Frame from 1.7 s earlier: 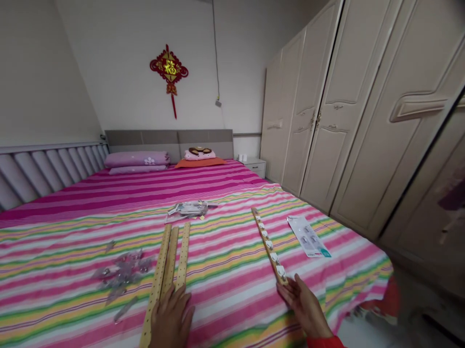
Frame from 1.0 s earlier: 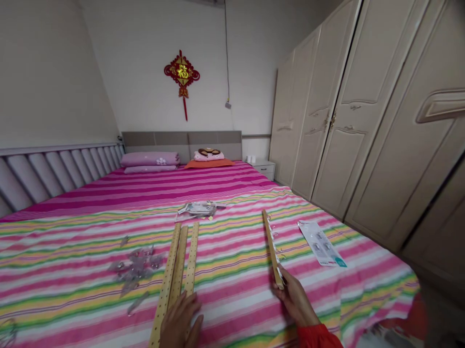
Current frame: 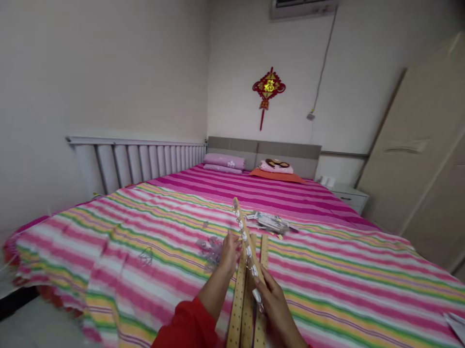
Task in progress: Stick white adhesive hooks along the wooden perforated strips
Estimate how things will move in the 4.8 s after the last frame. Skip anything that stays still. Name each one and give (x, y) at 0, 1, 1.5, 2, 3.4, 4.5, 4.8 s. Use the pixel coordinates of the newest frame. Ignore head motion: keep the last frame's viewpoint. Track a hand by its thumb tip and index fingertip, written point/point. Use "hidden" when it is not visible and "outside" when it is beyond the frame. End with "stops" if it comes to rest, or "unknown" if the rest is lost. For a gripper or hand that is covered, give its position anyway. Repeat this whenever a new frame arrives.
wooden perforated strip: (248, 247) (216, 247) (215, 244) (208, 241) (212, 236) (283, 296) (281, 291)
white adhesive hook: (257, 296) (233, 296) (229, 292) (221, 289) (217, 308) stops
left hand: (228, 229)/(233, 232) (194, 215)/(200, 218) (196, 233)/(199, 235) (197, 225)/(204, 231) (208, 247)/(217, 254) (207, 259)/(209, 253) (254, 347)/(258, 321)
right hand: (255, 275)/(252, 260) (226, 275)/(224, 260) (223, 269)/(222, 256) (215, 270)/(215, 255) (216, 260)/(214, 248) (293, 325)/(283, 340) (281, 329)/(281, 318)

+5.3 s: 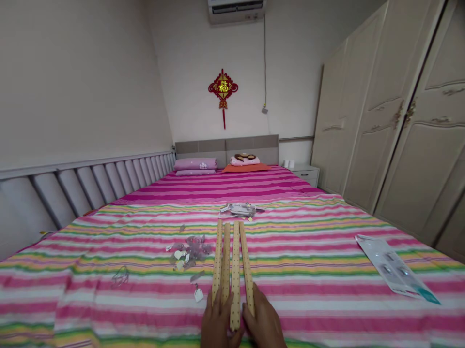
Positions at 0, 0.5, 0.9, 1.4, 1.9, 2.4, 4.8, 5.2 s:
wooden perforated strip: (246, 267) (244, 270) (242, 272) (241, 274) (242, 273) (252, 272) stops
left hand: (233, 324)/(233, 295) (234, 327)/(224, 290) (236, 333)/(216, 285) (234, 336)/(224, 290) stops

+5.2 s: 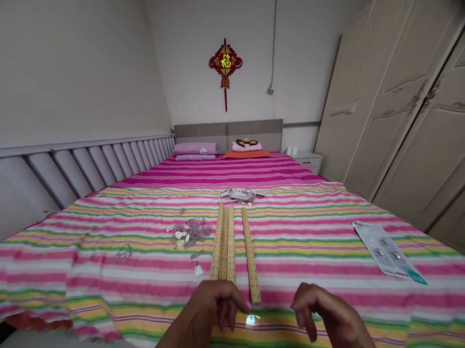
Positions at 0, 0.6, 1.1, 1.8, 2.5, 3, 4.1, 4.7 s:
white adhesive hook: (198, 271) (198, 271) (198, 271) (197, 269) (240, 286) (252, 287) (255, 284) (255, 286)
left hand: (220, 295)/(244, 314) (208, 241)/(220, 273) (206, 275)/(204, 282) (196, 262)/(195, 272) (240, 274)/(235, 283) (245, 283)/(246, 287) (249, 296)/(250, 284) (245, 298)/(251, 281)

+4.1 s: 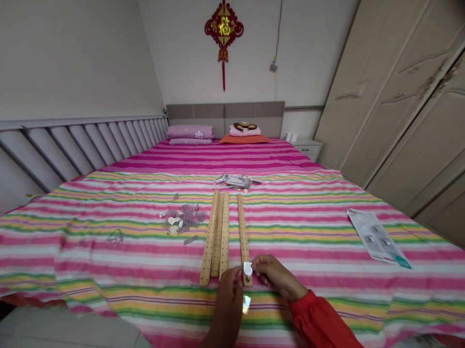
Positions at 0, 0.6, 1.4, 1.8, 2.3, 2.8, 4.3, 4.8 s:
white adhesive hook: hidden hidden hidden hidden (172, 226) (172, 229) (251, 291) (251, 279)
left hand: (241, 280)/(243, 268) (237, 282)/(244, 265) (237, 286)/(244, 266) (237, 287)/(245, 268) (175, 230)/(175, 229) (172, 230)/(170, 234) (243, 284)/(246, 288) (230, 274)/(242, 280)
right hand: (252, 266)/(254, 269) (252, 264)/(253, 268) (249, 266)/(255, 272) (245, 263)/(254, 267) (251, 252)/(257, 264) (248, 250)/(254, 261) (245, 278)/(240, 280) (265, 273)/(266, 280)

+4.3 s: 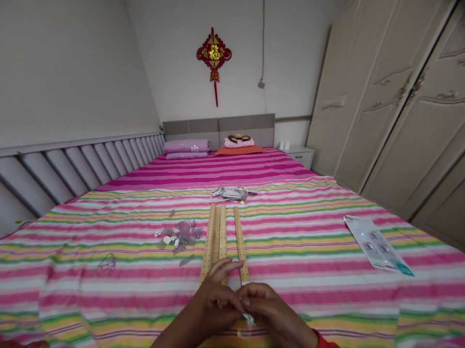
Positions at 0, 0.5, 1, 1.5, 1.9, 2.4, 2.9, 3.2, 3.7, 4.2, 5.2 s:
white adhesive hook: (248, 318) (247, 304) (256, 314) (251, 289) (248, 269) (244, 267) (244, 268) (244, 268) (244, 268) (243, 273) (241, 269)
left hand: (242, 309)/(245, 313) (227, 298)/(240, 305) (246, 312)/(251, 316) (248, 286)/(255, 276) (229, 274)/(240, 263) (229, 281)/(241, 266) (232, 284)/(243, 268) (232, 284)/(243, 268) (235, 279)/(245, 268) (241, 278)/(246, 267) (161, 242)/(165, 241)
right hand: (242, 302)/(238, 304) (262, 296)/(264, 304) (255, 298)/(257, 305) (252, 277)/(255, 285) (250, 263)/(252, 271) (245, 261)/(249, 268) (247, 261)/(250, 268) (246, 260)/(251, 268) (245, 259)/(251, 268) (241, 261)/(251, 270) (248, 258)/(253, 273)

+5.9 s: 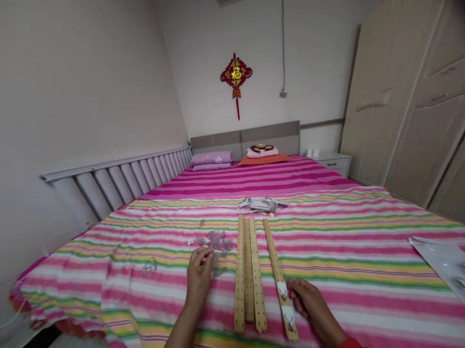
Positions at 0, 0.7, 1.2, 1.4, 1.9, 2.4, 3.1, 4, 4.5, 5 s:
white adhesive hook: (211, 253) (234, 268) (229, 272) (228, 273) (227, 270) (243, 265) (269, 285) (283, 283) (280, 283) (285, 284)
left hand: (213, 253)/(214, 252) (230, 266)/(233, 266) (226, 269)/(230, 268) (225, 269)/(229, 269) (213, 268)/(214, 263) (194, 259)/(194, 257) (264, 278)/(261, 281) (286, 287)/(282, 281) (279, 284)/(276, 282) unknown
right hand: (289, 276)/(295, 294) (240, 268)/(235, 267) (234, 270)/(232, 273) (233, 271)/(231, 273) (232, 268)/(231, 269) (246, 261)/(248, 265) (277, 296)/(267, 291) (287, 283)/(292, 287) stops

